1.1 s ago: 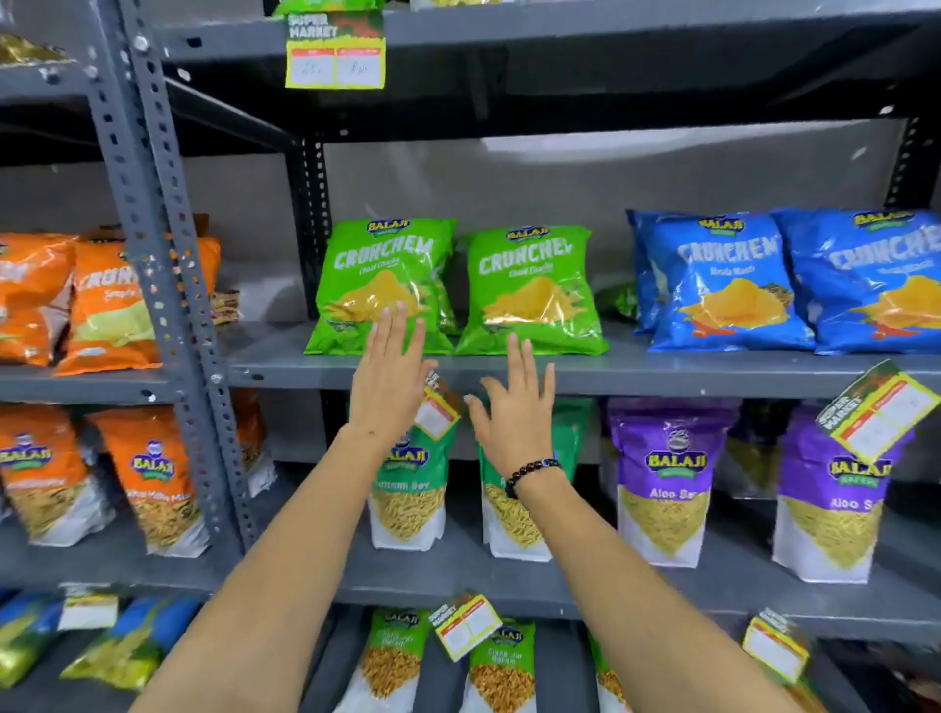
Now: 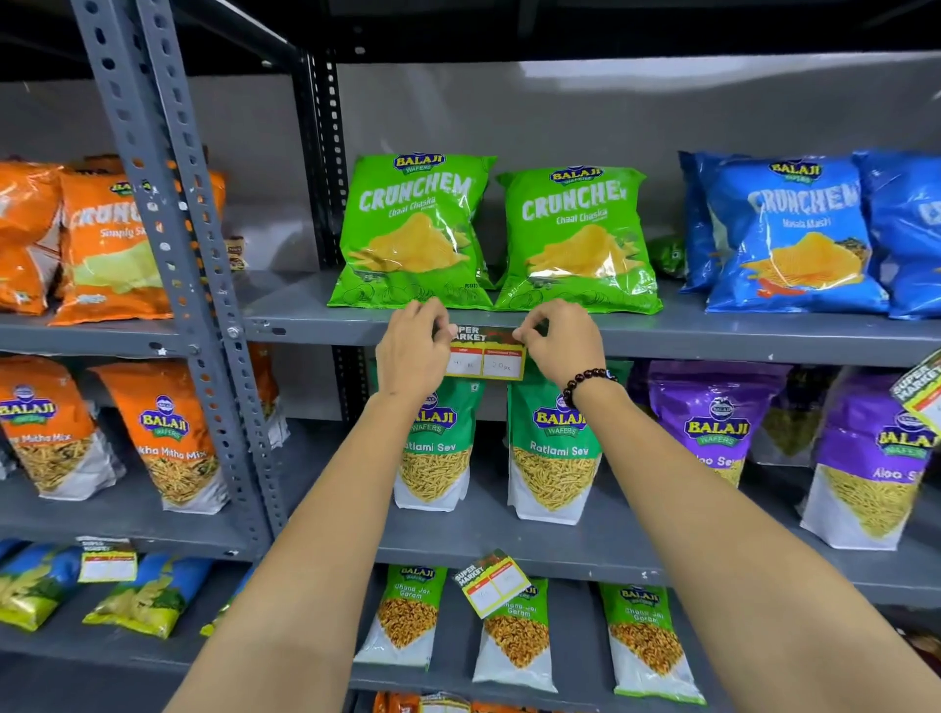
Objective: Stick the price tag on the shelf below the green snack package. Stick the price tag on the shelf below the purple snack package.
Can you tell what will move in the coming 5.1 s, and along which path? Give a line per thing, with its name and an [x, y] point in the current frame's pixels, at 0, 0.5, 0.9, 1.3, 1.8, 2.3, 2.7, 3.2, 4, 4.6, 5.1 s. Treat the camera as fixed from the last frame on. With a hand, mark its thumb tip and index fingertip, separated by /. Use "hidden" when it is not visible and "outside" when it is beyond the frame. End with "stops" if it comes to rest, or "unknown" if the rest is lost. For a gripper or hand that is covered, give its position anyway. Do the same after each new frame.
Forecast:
yellow supermarket price tag: [491, 582] [491, 582] [491, 582] [491, 582] [483, 581] [472, 571] [474, 576] [496, 578] stops
yellow supermarket price tag: [805, 608] [805, 608] [805, 608] [805, 608] [805, 608] [805, 608] [805, 608] [805, 608] [805, 608] [828, 616] [841, 601]
left hand: [450, 320]/[443, 329] [483, 317]/[442, 300] [468, 367]/[411, 331] [455, 563]/[436, 540] [453, 586]/[449, 592] [439, 559]/[440, 561] [458, 557]/[439, 543] [490, 559]/[473, 518] [785, 594]/[789, 583] [789, 621]/[799, 617] [796, 583]/[793, 576]
right hand: [522, 324]/[523, 339] [488, 326]/[525, 307] [509, 371]/[543, 330] [513, 571]/[505, 541] [510, 580]/[507, 568] [502, 566]/[507, 570] [490, 559]/[507, 546] [528, 579]/[537, 545] [841, 619]/[847, 616] [863, 617]/[867, 618] [849, 590]/[857, 594]

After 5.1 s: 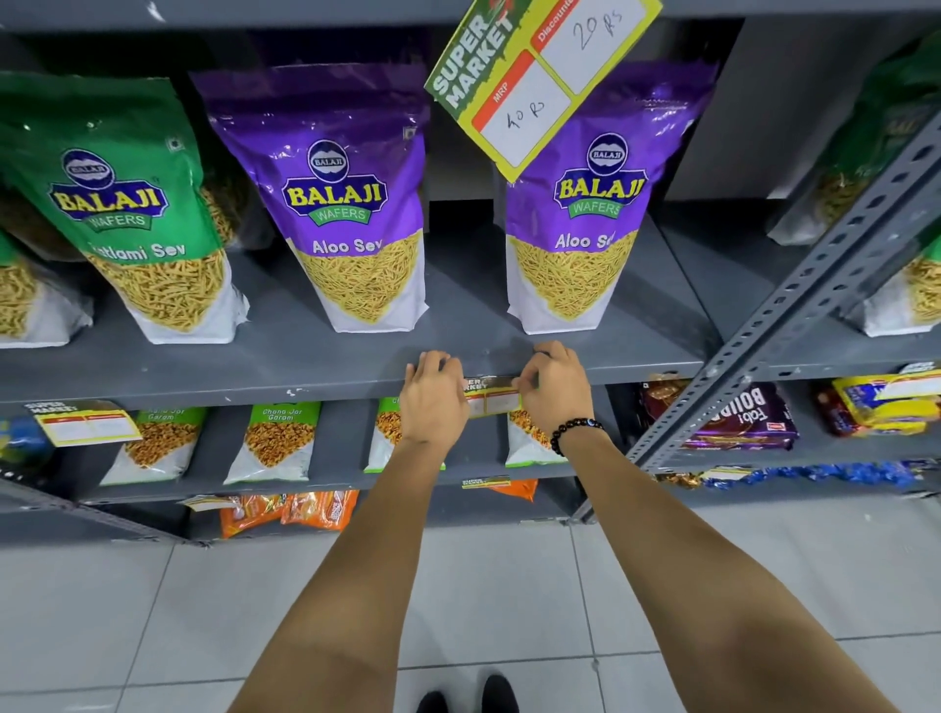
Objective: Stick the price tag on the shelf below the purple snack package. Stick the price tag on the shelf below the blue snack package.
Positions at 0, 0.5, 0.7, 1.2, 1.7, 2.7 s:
yellow supermarket price tag: [493, 397] [497, 401] [490, 403] [484, 437] stops
yellow supermarket price tag: [541, 74] [541, 74] [541, 74] [541, 74] [514, 93] [493, 68]
left hand: [449, 384]/[455, 376] [478, 378]/[453, 360] [466, 373]/[451, 345] [465, 137]/[417, 106] [422, 40]/[412, 74] outside
right hand: [520, 380]/[526, 384] [502, 375]/[528, 356] [505, 378]/[530, 340] [580, 150]/[600, 68] outside outside

